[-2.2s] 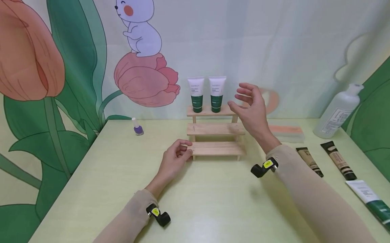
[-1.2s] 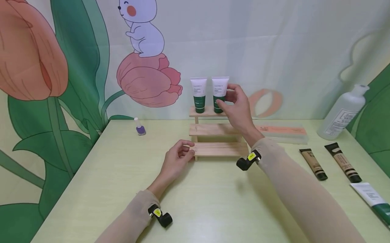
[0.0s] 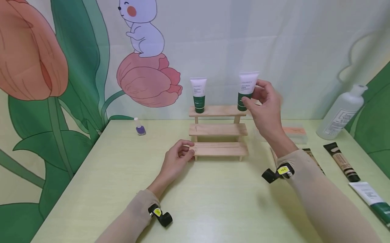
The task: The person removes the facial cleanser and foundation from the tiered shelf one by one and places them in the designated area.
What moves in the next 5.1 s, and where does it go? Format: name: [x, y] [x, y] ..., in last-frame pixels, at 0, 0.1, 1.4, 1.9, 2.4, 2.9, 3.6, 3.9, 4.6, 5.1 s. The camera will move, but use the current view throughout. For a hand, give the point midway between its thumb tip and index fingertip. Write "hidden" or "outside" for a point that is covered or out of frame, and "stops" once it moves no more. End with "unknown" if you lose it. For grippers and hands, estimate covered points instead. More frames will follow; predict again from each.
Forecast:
white and green facial cleanser tube: [246, 91] [250, 90] [338, 105] [352, 130] [355, 160] [355, 187] [349, 206] [349, 209] [349, 212] [349, 212]
right hand: [243, 92] [246, 92] [324, 105] [335, 128] [335, 151] [331, 171] [323, 186] [322, 187] [338, 179] [328, 155]

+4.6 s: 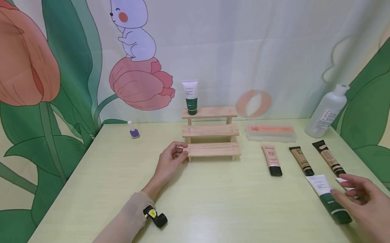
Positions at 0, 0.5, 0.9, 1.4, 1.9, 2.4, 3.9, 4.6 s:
white and green facial cleanser tube: [191, 97] [191, 97] [191, 97] [191, 97] [191, 97] [191, 97] [191, 98] [203, 98]
right hand: [325, 175] [314, 151] [297, 132] [267, 113] [237, 100] [213, 99] [193, 98] [203, 99]

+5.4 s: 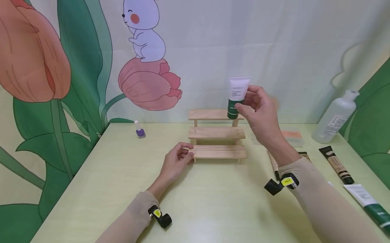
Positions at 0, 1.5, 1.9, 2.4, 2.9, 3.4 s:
white and green facial cleanser tube: [236, 98] [298, 133] [298, 163] [300, 186] [297, 199] [292, 206]
right hand: [235, 99] [292, 133] [291, 159] [292, 178] [290, 187] [285, 193]

